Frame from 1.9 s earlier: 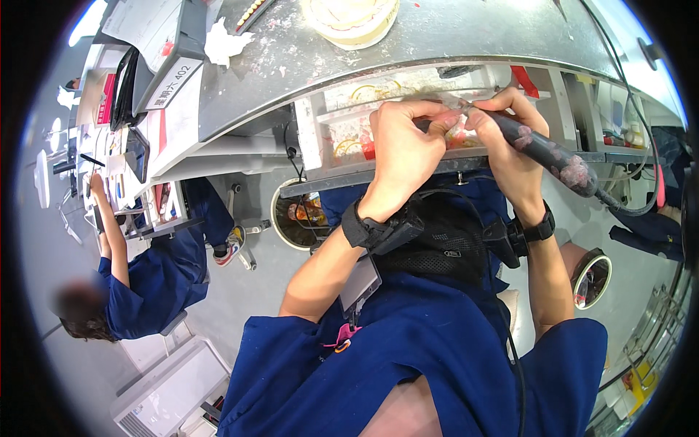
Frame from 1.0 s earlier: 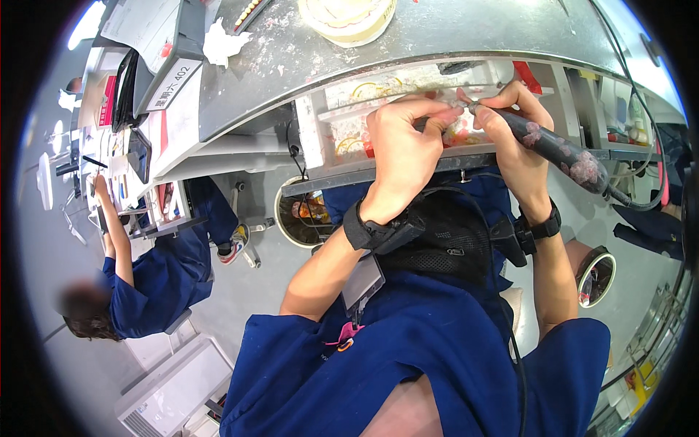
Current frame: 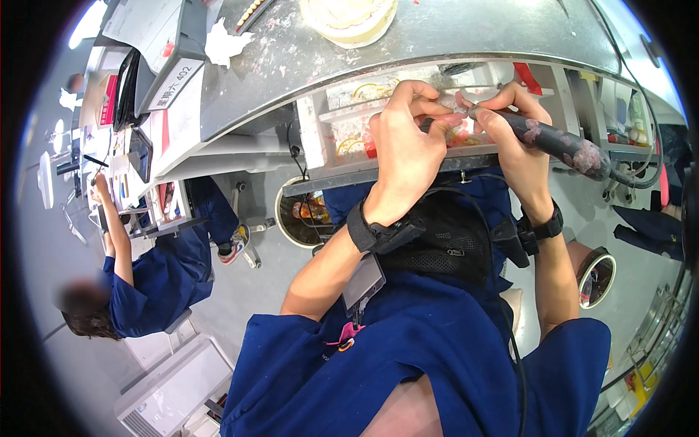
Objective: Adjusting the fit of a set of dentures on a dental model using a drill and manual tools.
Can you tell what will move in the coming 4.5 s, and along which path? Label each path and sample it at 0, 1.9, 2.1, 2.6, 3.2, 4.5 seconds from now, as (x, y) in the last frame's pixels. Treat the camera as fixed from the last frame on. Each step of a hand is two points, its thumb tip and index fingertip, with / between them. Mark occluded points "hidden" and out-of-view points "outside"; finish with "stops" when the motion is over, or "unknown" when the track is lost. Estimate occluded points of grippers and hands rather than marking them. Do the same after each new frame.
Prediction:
left hand: (446, 117)/(436, 100) (453, 120)/(440, 99) (453, 119)/(440, 97) (451, 116)/(434, 93) (451, 120)/(445, 105) (450, 112)/(455, 112)

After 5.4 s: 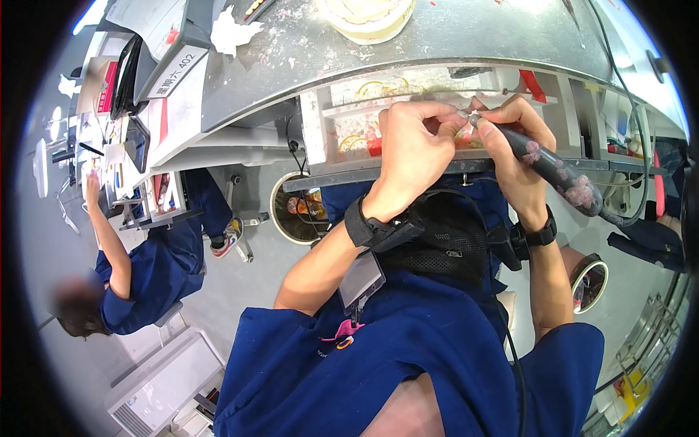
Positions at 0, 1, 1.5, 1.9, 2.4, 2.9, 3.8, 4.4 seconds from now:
black handheld dental drill: (543, 162) (548, 151) (548, 148) (558, 148) (550, 151) (554, 149) (554, 146) (562, 138)
right hand: (482, 123)/(490, 124) (489, 115)/(493, 120) (487, 115)/(489, 118) (510, 105)/(510, 106) (492, 116)/(498, 120) (499, 109)/(501, 112) (494, 119)/(496, 122) (511, 106)/(508, 111)

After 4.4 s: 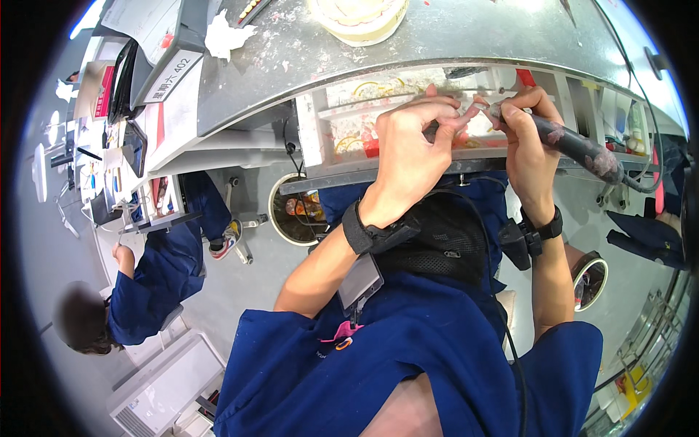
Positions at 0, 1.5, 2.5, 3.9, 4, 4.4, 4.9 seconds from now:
right hand: (508, 106)/(505, 111) (496, 114)/(498, 118) (501, 106)/(499, 112) (502, 98)/(502, 108) (501, 99)/(502, 109) (499, 103)/(499, 111) (495, 109)/(495, 115)

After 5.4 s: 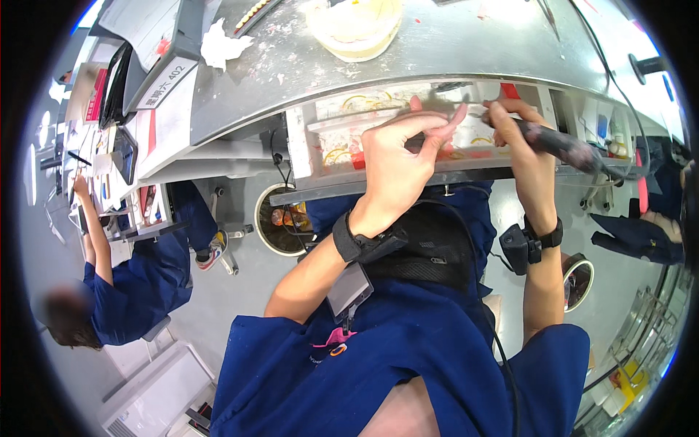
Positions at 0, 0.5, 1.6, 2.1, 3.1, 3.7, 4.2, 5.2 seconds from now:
black handheld dental drill: (548, 141) (545, 136) (517, 183) (516, 181) (520, 178) (516, 181) (517, 185) (527, 169)
pink U-shaped lower denture base: (453, 121) (482, 147) (434, 118) (431, 118) (431, 112) (434, 110) stops
left hand: (442, 132)/(443, 121) (435, 106)/(456, 113) (426, 133)/(428, 98) (429, 130)/(422, 97) (434, 136)/(423, 93) (440, 139)/(421, 90) (436, 134)/(421, 93) (451, 141)/(423, 86)
right hand: (491, 113)/(488, 113) (483, 114)/(484, 115) (460, 143)/(469, 137) (456, 141)/(464, 141) (457, 140)/(465, 138) (454, 143)/(461, 143) (454, 145)/(463, 145) (474, 127)/(478, 131)

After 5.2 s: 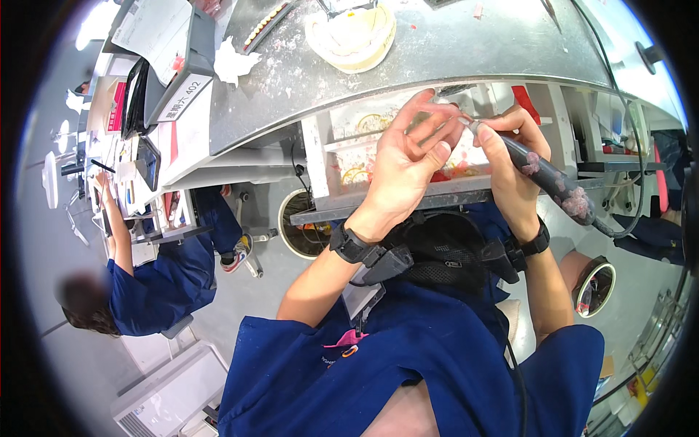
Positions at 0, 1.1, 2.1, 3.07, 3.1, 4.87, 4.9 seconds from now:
black handheld dental drill: (535, 169) (533, 168) (532, 172) (624, 51) (619, 40) (589, 9) (589, 9)
pink U-shaped lower denture base: (440, 110) (443, 117) (448, 121) (460, 132) (459, 132) (370, 52) (369, 52)
left hand: (455, 145)/(429, 90) (433, 130)/(434, 103) (433, 128)/(441, 109) (443, 149)/(436, 109) (443, 150)/(436, 111) (276, 79)/(265, 46) (295, 58)/(283, 24)
right hand: (479, 128)/(484, 132) (473, 130)/(480, 134) (470, 135)/(478, 139) (601, 42)/(609, 43) (606, 33)/(616, 32) (384, 2)/(391, 2) (384, 1)/(391, 2)

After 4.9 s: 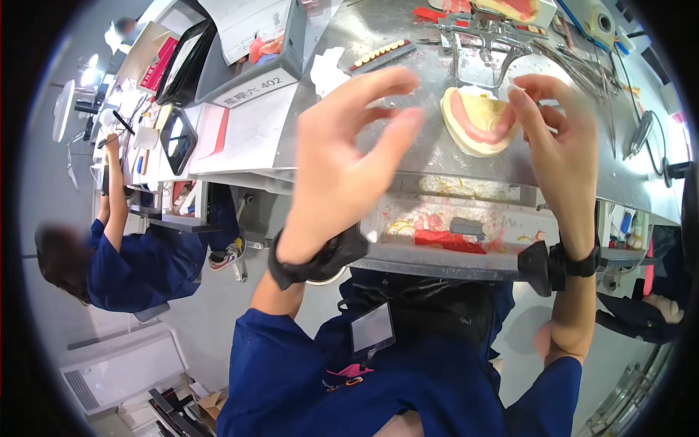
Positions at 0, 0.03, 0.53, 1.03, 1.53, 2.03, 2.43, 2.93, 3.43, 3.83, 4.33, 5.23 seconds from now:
pink U-shaped lower denture base: (482, 134) (481, 134) (483, 139) (483, 139) (503, 107) (496, 111) (492, 115) (489, 117) (496, 115) (496, 114) (492, 111) (528, 120)
hinged plaster dental model with upper denture: (481, 115) (481, 115) (481, 117) (486, 114) (509, 93) (503, 92) (503, 95) (501, 96) (506, 94) (506, 94) (506, 92) (536, 97)
left hand: (400, 127)/(395, 84) (425, 115)/(419, 70) (463, 105)/(453, 72) (522, 52)/outside (494, 135)/(544, 53) (479, 125)/(526, 43) (486, 134)/(533, 58) (478, 135)/(524, 53) (489, 141)/(525, 38) (481, 133)/(510, 23) (485, 140)/(507, 27) (525, 130)/(554, 40)
right hand: (512, 95)/(512, 94) (514, 95)/(513, 93) (507, 106)/(504, 107) (476, 164)/(518, 98) (509, 141)/(554, 76) (498, 147)/(550, 86) (492, 156)/(533, 99) (490, 157)/(536, 101) unknown

